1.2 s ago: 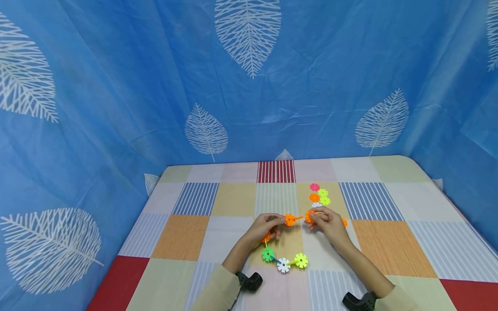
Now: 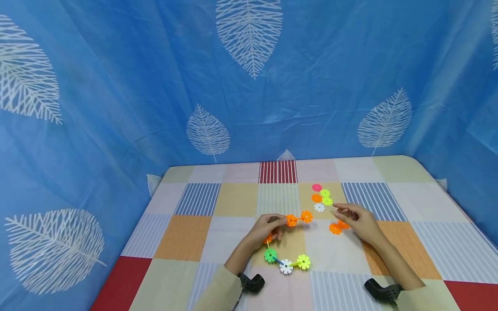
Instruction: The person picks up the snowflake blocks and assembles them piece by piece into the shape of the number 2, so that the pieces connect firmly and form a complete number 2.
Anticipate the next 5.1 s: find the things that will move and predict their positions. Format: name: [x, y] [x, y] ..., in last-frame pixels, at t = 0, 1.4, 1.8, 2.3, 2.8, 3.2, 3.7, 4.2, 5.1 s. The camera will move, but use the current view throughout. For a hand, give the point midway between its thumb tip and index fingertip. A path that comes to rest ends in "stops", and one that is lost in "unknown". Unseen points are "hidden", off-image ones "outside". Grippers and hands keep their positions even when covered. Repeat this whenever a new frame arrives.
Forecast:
orange snowflake block: [342, 225] [320, 218] [316, 220] [316, 219] stops
orange snowflake block: [335, 229] [335, 229] [335, 228] [335, 228] [327, 216] [324, 215] [323, 215] stops
right hand: [337, 212] [321, 220] [320, 223] [337, 226] [330, 214] [327, 212] [326, 213] [325, 214] [323, 215]

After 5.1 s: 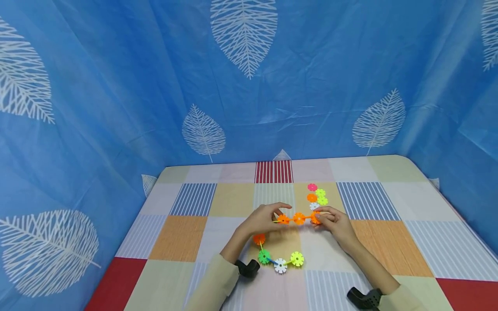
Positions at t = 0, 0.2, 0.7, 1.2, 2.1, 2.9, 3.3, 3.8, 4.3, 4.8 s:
chain of multicolored snowflake blocks: [261, 240] [264, 254] [261, 255] [260, 256] [261, 241] [268, 216] [281, 190] [292, 187] [298, 191] [289, 198]
orange snowflake block: [299, 219] [297, 220] [297, 222] [297, 224] [301, 222] [307, 225] [312, 222] [315, 228] [305, 232] [286, 235]
orange snowflake block: [307, 218] [305, 219] [305, 222] hidden hidden hidden [316, 229] [316, 238] [303, 241] [281, 243]
orange snowflake block: [316, 218] [313, 220] [311, 223] [311, 224] [319, 221] [319, 240] [319, 238] [317, 247] [301, 250] [278, 251]
left hand: [292, 219] [299, 221] [301, 224] [303, 226] [280, 224] [281, 211] [273, 201] [275, 199] [275, 205] [265, 206]
right hand: [318, 215] [316, 217] [314, 219] [314, 221] [312, 222] [296, 226] [305, 213] [310, 202] [311, 207] [295, 226]

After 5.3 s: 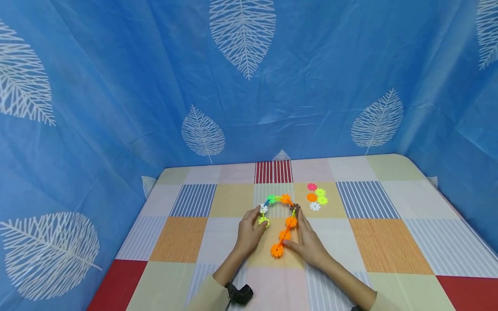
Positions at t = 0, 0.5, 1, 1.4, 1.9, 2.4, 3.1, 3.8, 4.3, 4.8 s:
white snowflake block: [314, 206] [314, 206] [314, 206] [314, 206] [314, 210] [294, 238] [287, 244] stops
neon yellow snowflake block: [322, 200] [322, 200] [322, 200] [322, 200] [322, 200] [322, 200] [322, 200] [322, 200] [322, 200] [302, 235]
left hand: [265, 213] [265, 211] [264, 209] [282, 231] [287, 245] [285, 247] [285, 248] [287, 244] stops
right hand: [293, 226] [293, 226] [310, 214] [318, 207] [317, 212] [297, 238] [290, 247] [306, 219] [324, 201] [305, 232]

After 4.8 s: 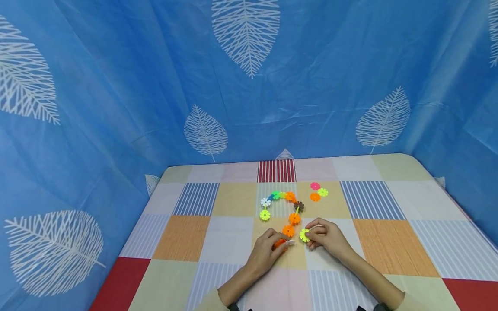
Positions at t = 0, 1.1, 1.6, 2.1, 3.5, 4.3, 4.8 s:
white snowflake block: [289, 242] [289, 242] [289, 241] [282, 244] stops
neon yellow snowflake block: [305, 235] [298, 241] [296, 242] [291, 244] [288, 241] stops
orange snowflake block: [315, 197] [315, 197] [315, 197] [315, 197] [298, 237] stops
right hand: [308, 233] [302, 240] [302, 241] [319, 210] [302, 238] [303, 241] [301, 243]

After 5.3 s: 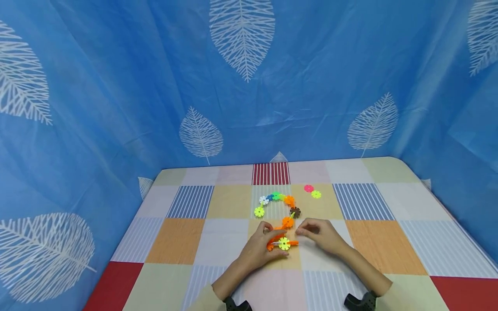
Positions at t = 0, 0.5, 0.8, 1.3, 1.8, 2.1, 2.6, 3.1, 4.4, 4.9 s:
neon yellow snowflake block: [316, 194] [316, 194] [317, 199] [303, 235] [301, 238] [300, 240] [300, 245] stops
pink snowflake block: [309, 188] [309, 188] [309, 188] [309, 188] [309, 188] [309, 188] [309, 188] [309, 187] [308, 237] [308, 243]
left hand: [290, 244] [298, 242] [296, 243] [296, 243] [296, 242] [295, 243] [295, 246] [303, 247] stops
right hand: [301, 231] [318, 194] [317, 200] [306, 233] [305, 238] [304, 240] [308, 231] [313, 187] [314, 242] [309, 247]

